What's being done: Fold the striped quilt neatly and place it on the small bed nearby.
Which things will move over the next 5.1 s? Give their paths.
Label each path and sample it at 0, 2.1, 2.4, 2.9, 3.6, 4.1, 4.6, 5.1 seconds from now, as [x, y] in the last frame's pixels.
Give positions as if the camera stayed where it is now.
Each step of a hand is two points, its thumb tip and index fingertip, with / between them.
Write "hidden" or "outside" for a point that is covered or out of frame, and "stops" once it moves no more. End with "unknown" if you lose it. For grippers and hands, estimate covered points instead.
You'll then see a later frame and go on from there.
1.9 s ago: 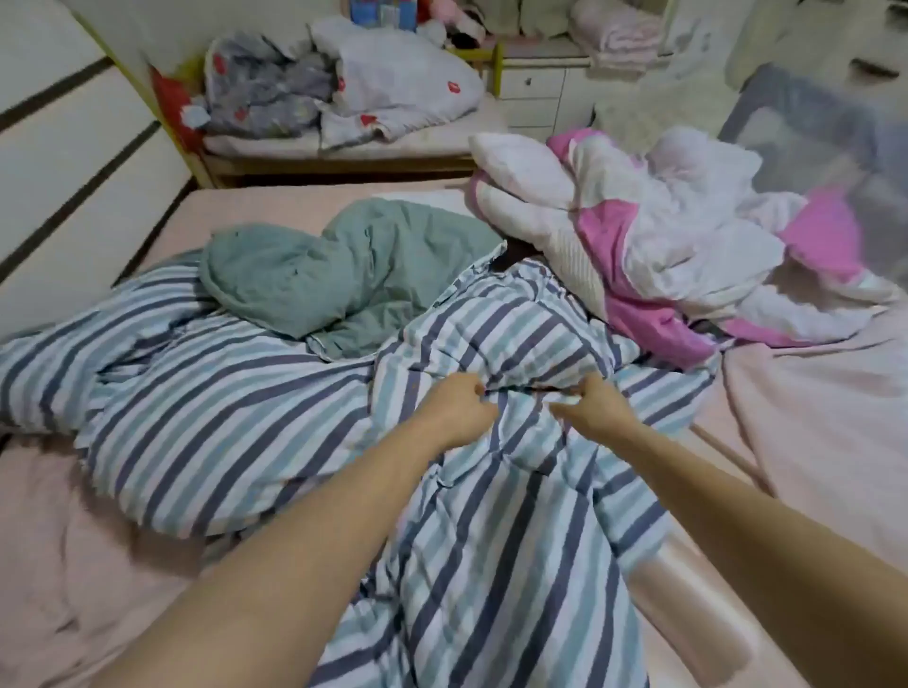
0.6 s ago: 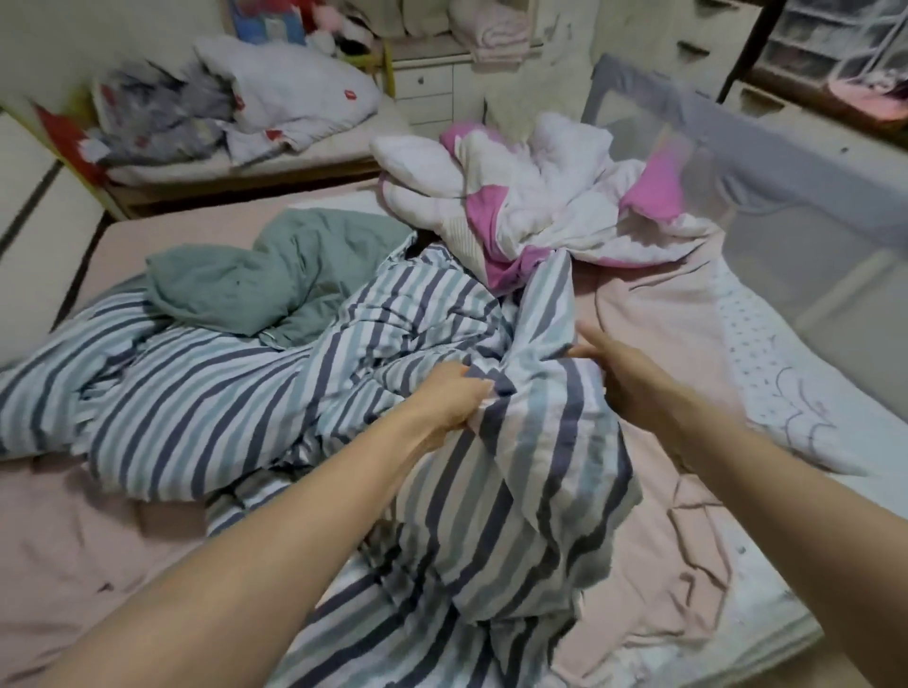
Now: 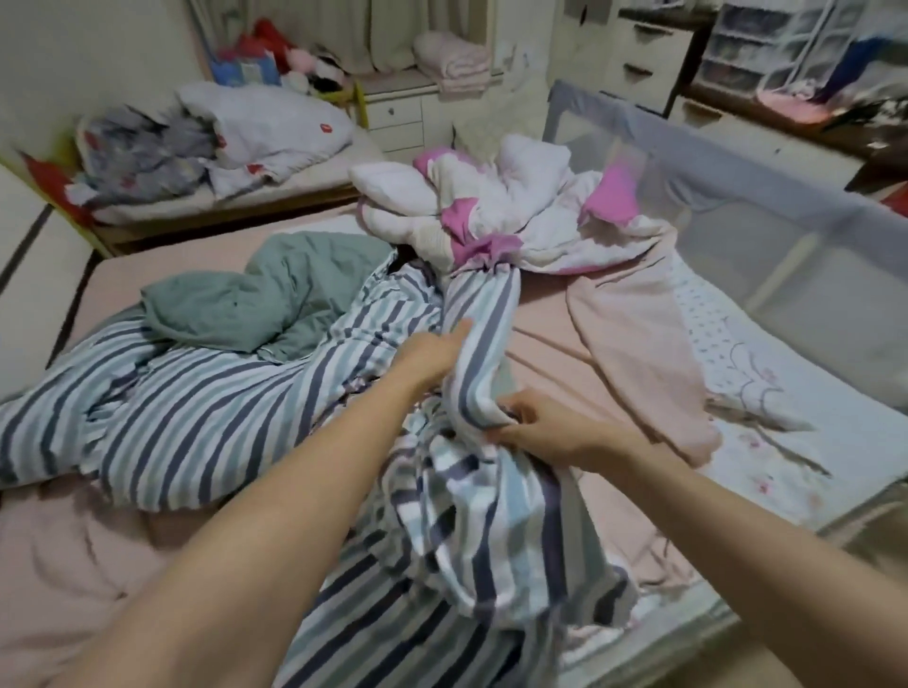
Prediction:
striped quilt with green backing: [355, 411] [491, 435] [570, 378] [661, 325] [619, 349] [635, 359] [774, 282] [882, 232]
left hand: [473, 322]/[441, 346] [775, 350]/[768, 357] [811, 291]/[823, 297] [726, 289]/[702, 291] [684, 314]/[667, 325] [670, 305]/[667, 318] [807, 245]/[814, 249] outside
right hand: [483, 436]/[500, 440] [744, 352]/[717, 347] [812, 235]/[813, 215] [764, 304]/[773, 312] [737, 328]/[758, 331] [704, 306]/[708, 306] [871, 246]/[841, 239] outside

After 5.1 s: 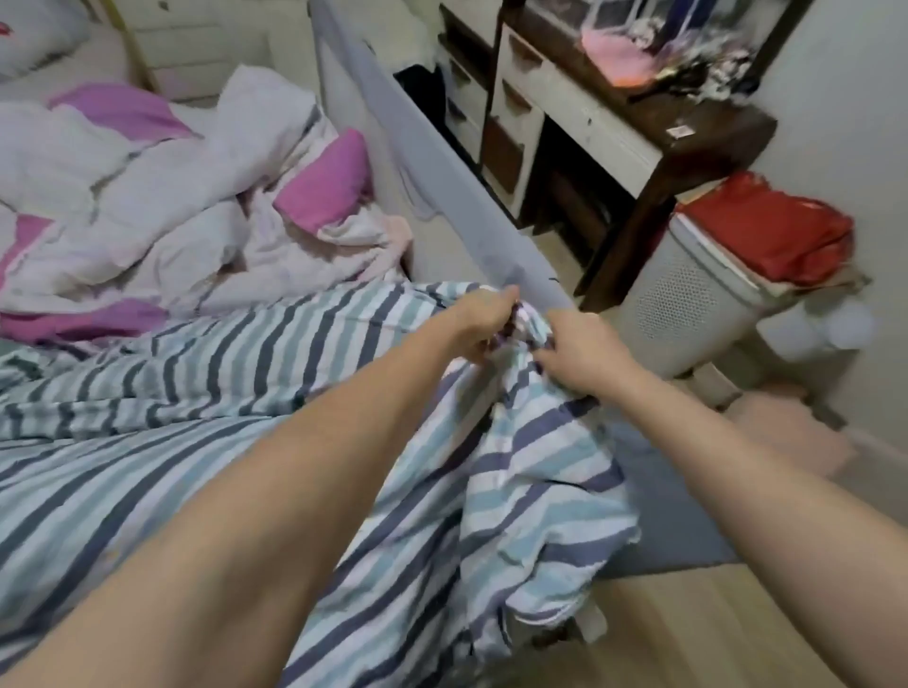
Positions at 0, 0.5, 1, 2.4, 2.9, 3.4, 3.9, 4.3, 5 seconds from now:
striped quilt with green backing: [284, 411] [223, 453] [223, 453] outside outside [4, 358] [149, 314] [118, 358] [59, 380]
left hand: [513, 295]/[515, 321] [252, 352]/[253, 363] [204, 364]/[202, 363] outside [23, 366]/[9, 348] [192, 194]/[192, 185] [272, 269]/[260, 274] [194, 307]/[197, 310] [69, 339]/[95, 360]
right hand: [543, 343]/[542, 333] [350, 351]/[354, 346] [253, 355]/[282, 320] [41, 467]/[21, 479] [55, 518]/[41, 505] [265, 175]/[257, 179] [324, 214]/[332, 209] [234, 314]/[256, 312] [164, 283]/[174, 276]

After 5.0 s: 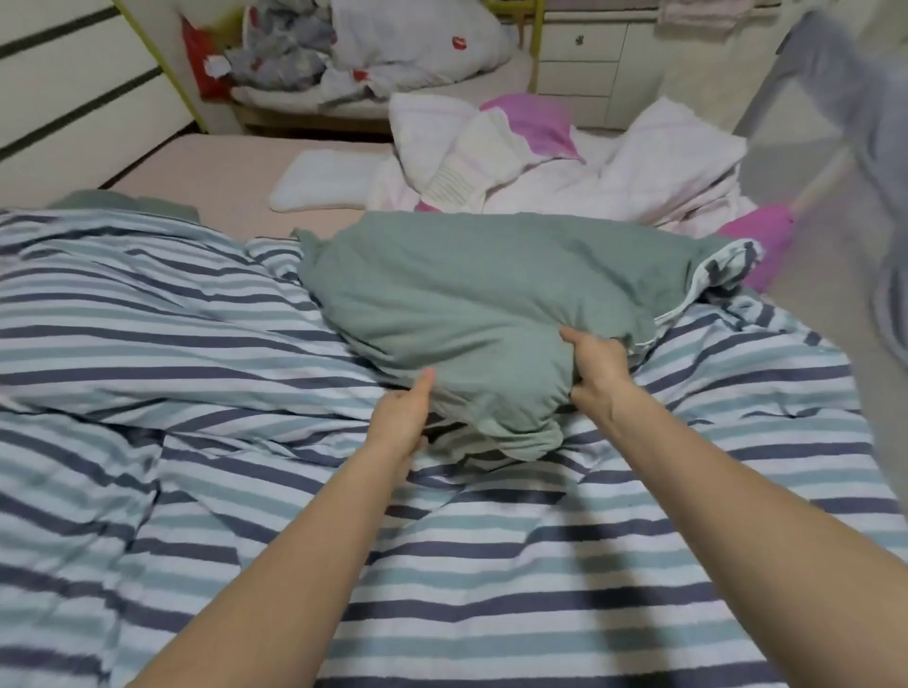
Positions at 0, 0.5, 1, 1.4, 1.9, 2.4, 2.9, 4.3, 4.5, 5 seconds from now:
striped quilt with green backing: [411, 426] [581, 445] [606, 501] [382, 415] [382, 415] [382, 415] [382, 415] outside outside [226, 441]
left hand: [434, 366]/[438, 395] [734, 377]/[731, 363] outside [692, 530]/[650, 506] outside unknown
right hand: [549, 334]/[556, 325] [887, 406]/[870, 402] outside outside/[879, 599] outside outside outside outside outside outside

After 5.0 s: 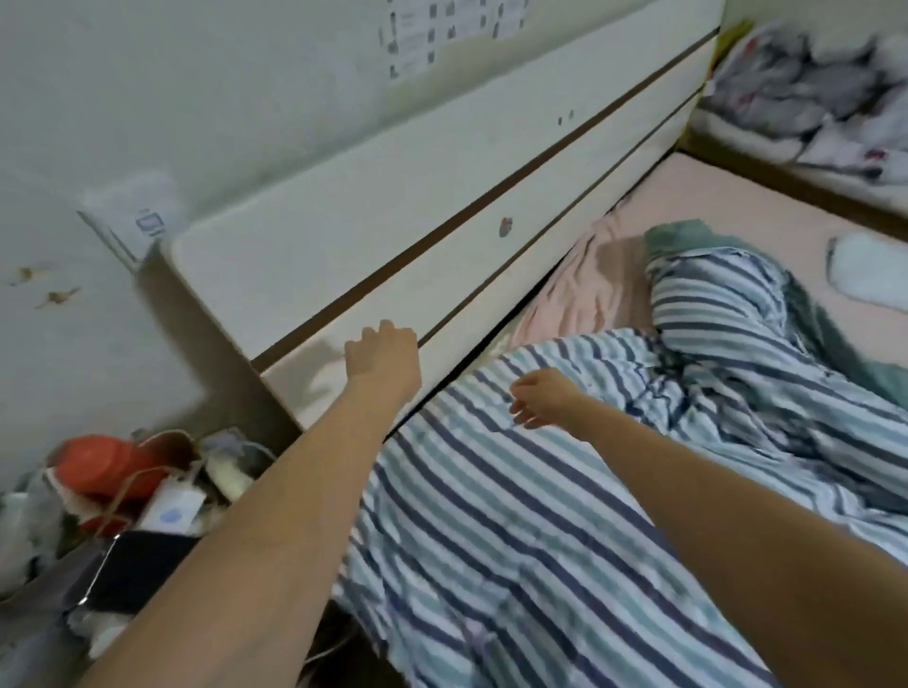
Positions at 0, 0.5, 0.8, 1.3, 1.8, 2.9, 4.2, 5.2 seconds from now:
striped quilt with green backing: [638, 468] [638, 468] [638, 468] [685, 436] [649, 380] [649, 367] [678, 343] [722, 390]
left hand: [402, 360]/[401, 342] [631, 295]/[629, 292] [632, 327]/[624, 327] [645, 366]/[628, 360] [592, 226]/[592, 237] [651, 257]/[633, 272] [654, 200]/[640, 233] [566, 258]/[567, 266]
right hand: [518, 392]/[509, 399] [713, 342]/[706, 354] [686, 333]/[681, 316] [646, 333]/[653, 330] [629, 216]/[625, 207] [683, 251]/[687, 243] [705, 265]/[703, 247] [649, 310]/[625, 289]

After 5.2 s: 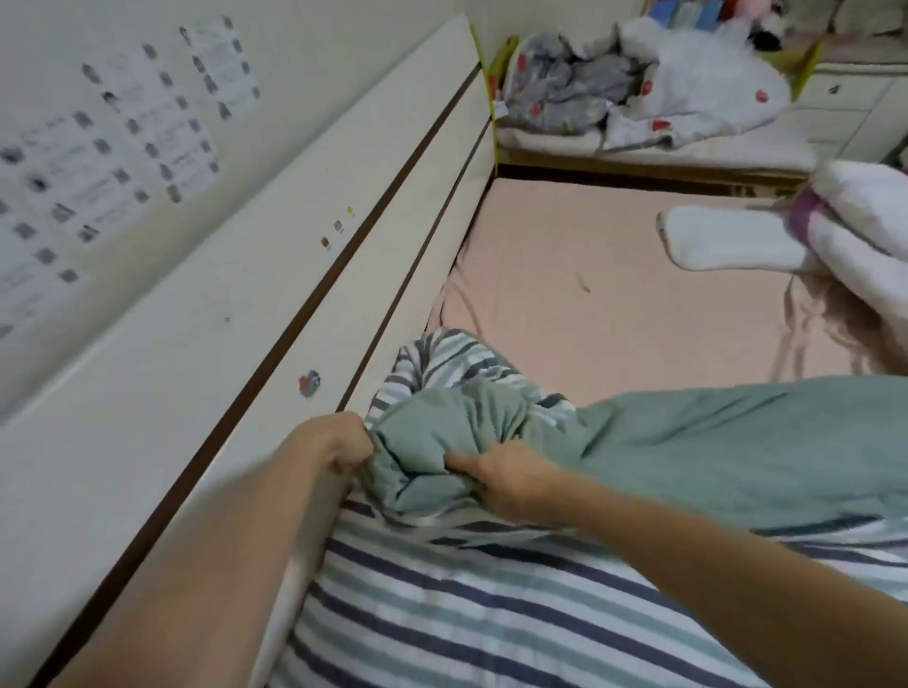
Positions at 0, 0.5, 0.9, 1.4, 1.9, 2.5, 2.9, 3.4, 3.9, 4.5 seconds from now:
striped quilt with green backing: [596, 518] [563, 567] [537, 520] [530, 539] [513, 497] [493, 324] [528, 383] [517, 444] [512, 449] [557, 475]
left hand: [354, 449]/[364, 450] [468, 466]/[428, 463] [437, 391]/[406, 405] [423, 423]/[416, 430] [424, 361]/[435, 359] [430, 245]/[399, 232] [415, 361]/[390, 359] [401, 423]/[399, 451] [411, 405]/[387, 416] [414, 438]/[416, 421]
right hand: [471, 480]/[440, 456] [490, 455]/[506, 451] [407, 472]/[402, 461] [529, 534]/[541, 527] [469, 438]/[484, 408] [499, 186]/[497, 179] [442, 370]/[455, 352] [447, 457]/[454, 406] [464, 411]/[455, 394] [476, 484]/[468, 469]

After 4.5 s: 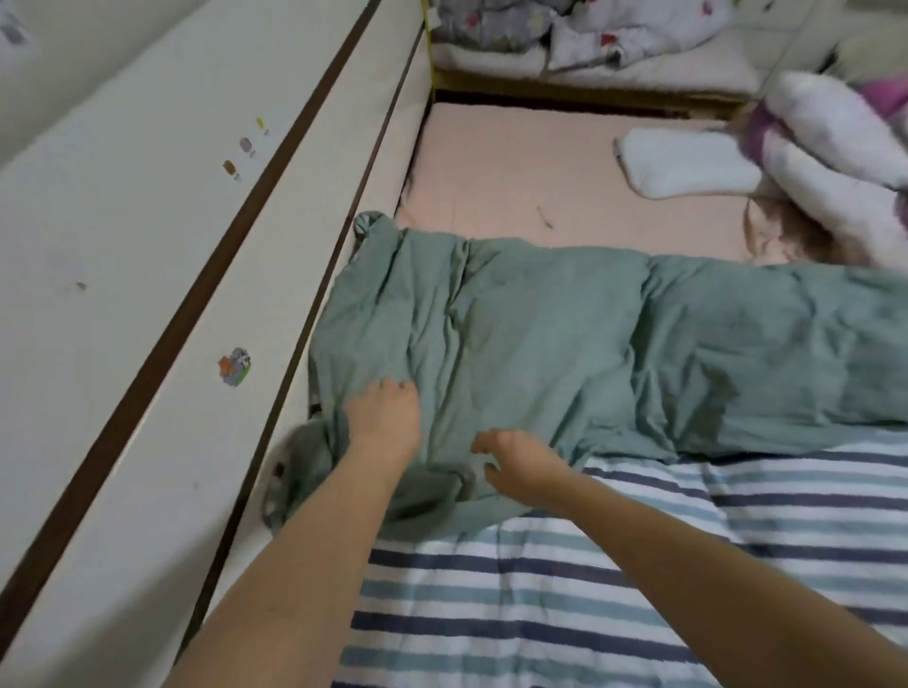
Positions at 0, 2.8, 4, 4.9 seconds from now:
striped quilt with green backing: [582, 440] outside outside outside
left hand: [403, 413]/[402, 391] outside outside outside
right hand: [485, 461]/[471, 442] outside outside outside

